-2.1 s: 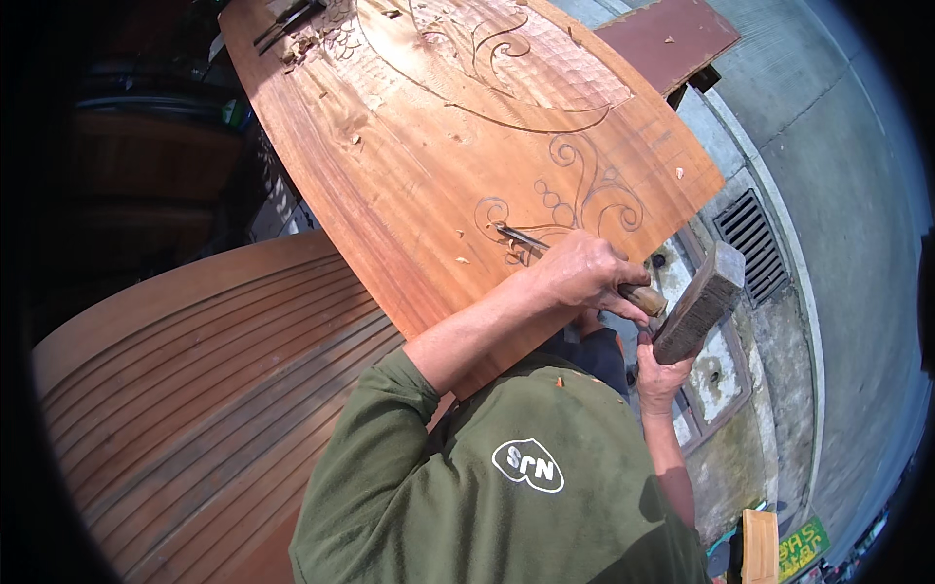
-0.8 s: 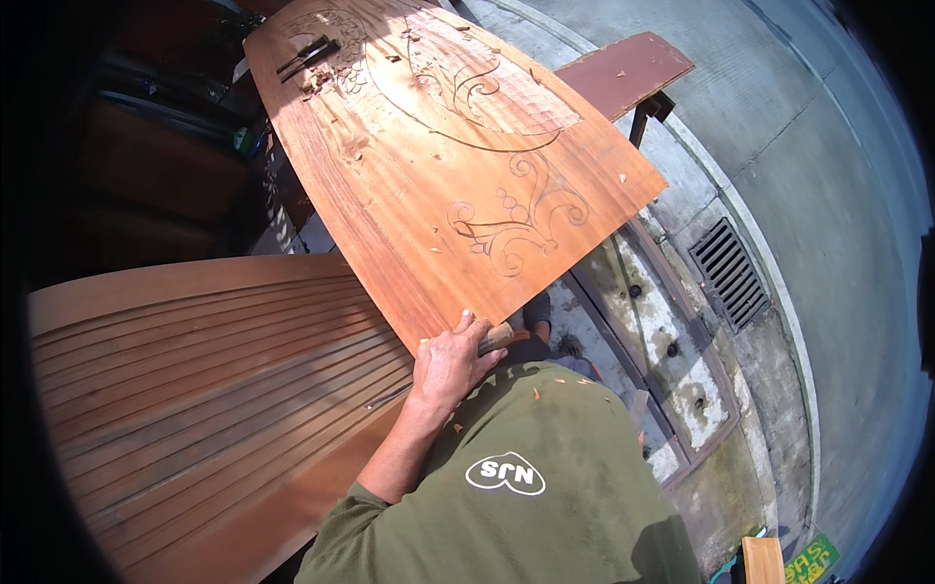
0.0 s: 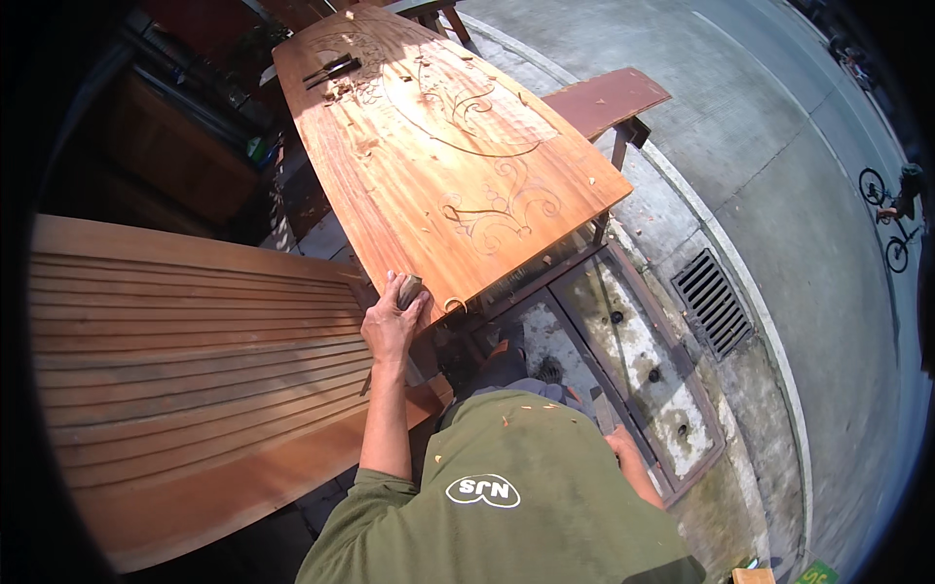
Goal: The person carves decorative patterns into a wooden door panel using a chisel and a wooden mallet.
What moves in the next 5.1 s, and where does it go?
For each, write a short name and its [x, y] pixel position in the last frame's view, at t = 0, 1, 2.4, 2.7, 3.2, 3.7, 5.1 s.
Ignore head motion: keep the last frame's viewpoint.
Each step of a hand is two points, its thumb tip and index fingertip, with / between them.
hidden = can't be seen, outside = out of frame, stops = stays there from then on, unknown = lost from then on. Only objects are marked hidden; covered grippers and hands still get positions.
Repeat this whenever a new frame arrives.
wooden-handled carving chisel: [390, 327] [392, 322] [577, 254] [572, 247] [568, 246] [565, 242] [565, 233]
dark wooden block mallet: [605, 418] [590, 434] [680, 304] [679, 308] [677, 315] [696, 337] [657, 264]
left hand: [423, 297]/[401, 277] [432, 306]/[415, 283] [625, 291]/[616, 257] [620, 282]/[609, 250] [615, 282]/[602, 252] [607, 281]/[596, 251] [620, 253]/[609, 225]
right hand: [595, 442]/[618, 427] [575, 461]/[604, 448] [632, 335]/[663, 317] [631, 343]/[654, 330] [628, 349]/[652, 330] [628, 332]/[660, 313] [617, 298]/[633, 281]

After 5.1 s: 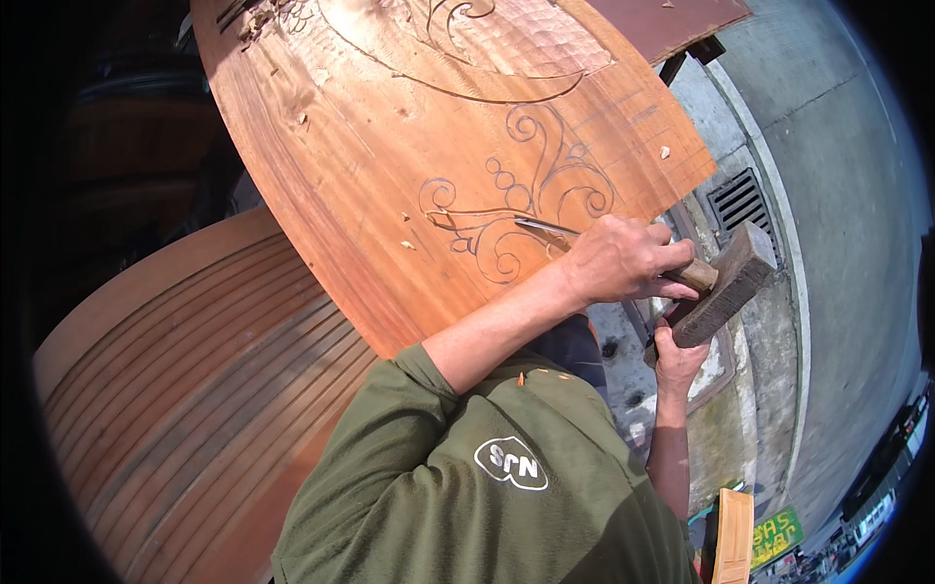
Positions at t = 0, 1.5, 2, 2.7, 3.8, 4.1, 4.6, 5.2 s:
wooden-handled carving chisel: [614, 250] [606, 219] [605, 205] [604, 194] [582, 169] [575, 164] [555, 152] [545, 149]
dark wooden block mallet: [720, 289] [765, 264] [729, 231] [799, 232] [789, 166] [802, 156] [683, 111] [771, 73]
left hand: [686, 302]/[680, 255] [685, 246]/[676, 201] [703, 199]/[663, 220] [695, 182]/[678, 215] [663, 132]/[660, 161] [652, 114]/[651, 144] [620, 91]/[630, 121] [599, 81]/[609, 106]
right hand: [663, 322]/[686, 300] [704, 298]/[716, 285] [687, 283]/[711, 243] [743, 243]/[770, 234] [731, 192]/[765, 168] [750, 177]/[783, 156] [687, 192]/[707, 125] [719, 109]/[758, 85]

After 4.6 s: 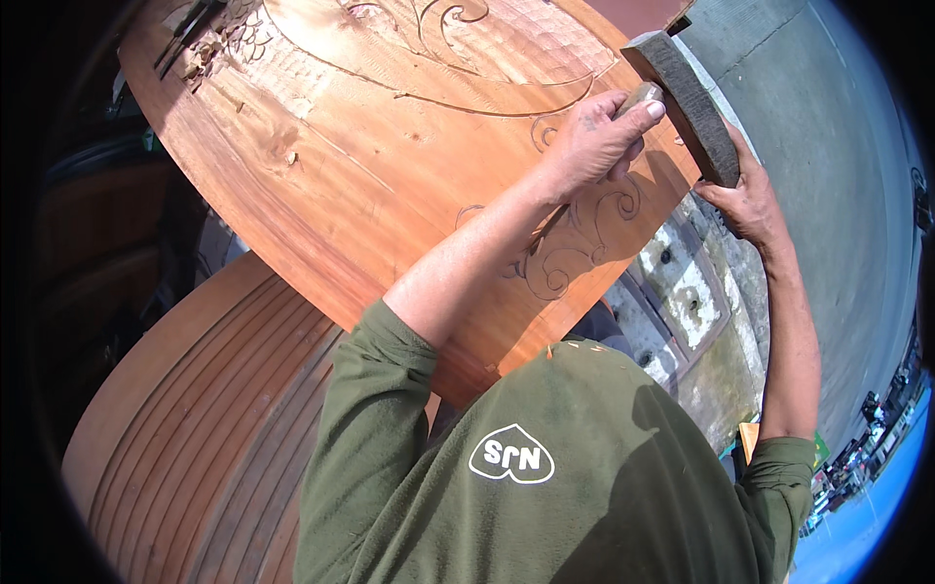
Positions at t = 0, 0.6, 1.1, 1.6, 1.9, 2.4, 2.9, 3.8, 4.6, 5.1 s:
wooden-handled carving chisel: [593, 165] [582, 162] [564, 164] [559, 164] [544, 165] [539, 165] [517, 169] [498, 183] [477, 203] [450, 241]
dark wooden block mallet: [690, 105] [770, 68] [649, 74] [686, 27] [629, 54] outside [564, 5] outside outside [388, 26]
left hand: [658, 104]/[658, 127] [636, 95]/[637, 114] [617, 91]/[616, 109] [603, 91]/[605, 107] [580, 90]/[587, 105] [569, 85]/[571, 106] [535, 90]/[543, 104] [496, 105]/[510, 110] [455, 135]/[471, 130] [411, 193]/[420, 170]
right hand: [702, 182]/[712, 116] [727, 105]/[753, 75] [692, 142]/[689, 64] [706, 103]/[707, 35] [684, 123]/[658, 42] [658, 65]/outside [630, 77]/[590, 0] [618, 40]/outside outside [469, 93]/[378, 40]

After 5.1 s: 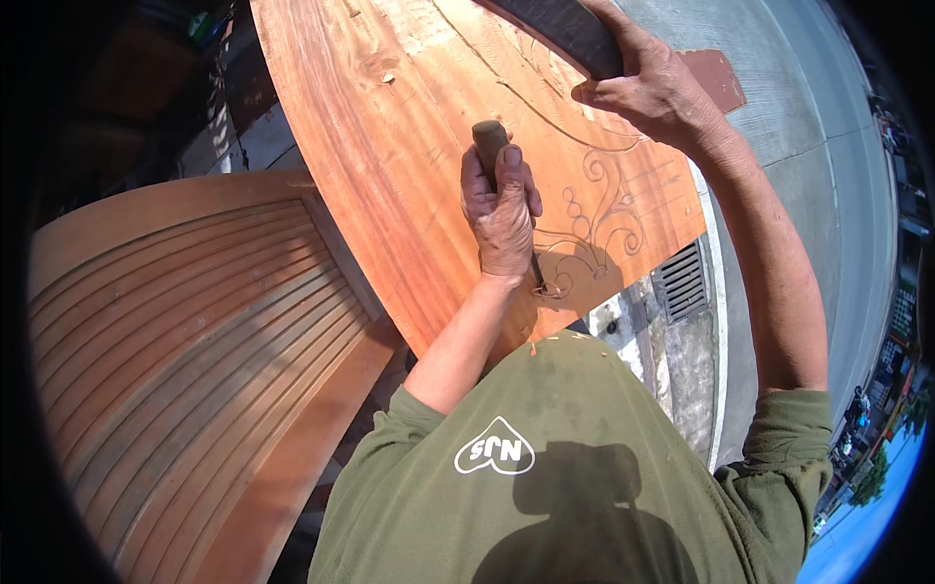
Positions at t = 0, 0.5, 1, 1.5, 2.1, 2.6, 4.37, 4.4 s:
wooden-handled carving chisel: [513, 204] [483, 244] [483, 319] [508, 356] [467, 407] [424, 378] [429, 362] [429, 362]
dark wooden block mallet: [562, 26] [483, 128] [703, 314] [604, 411] [599, 389] [588, 396] [578, 420] [578, 420]
left hand: [510, 149]/[510, 139] [455, 221]/[455, 189] [540, 298]/[528, 254] [553, 348]/[543, 334] [496, 374]/[492, 364] [464, 349]/[432, 317] [478, 350]/[454, 309] [480, 350]/[456, 308]
right hand: [583, 102]/[549, 30] [594, 152]/[513, 96] [674, 330]/[709, 318] [590, 432]/[610, 421] [589, 415]/[606, 402] [581, 423]/[600, 403] [559, 446]/[585, 428] [561, 446]/[587, 428]

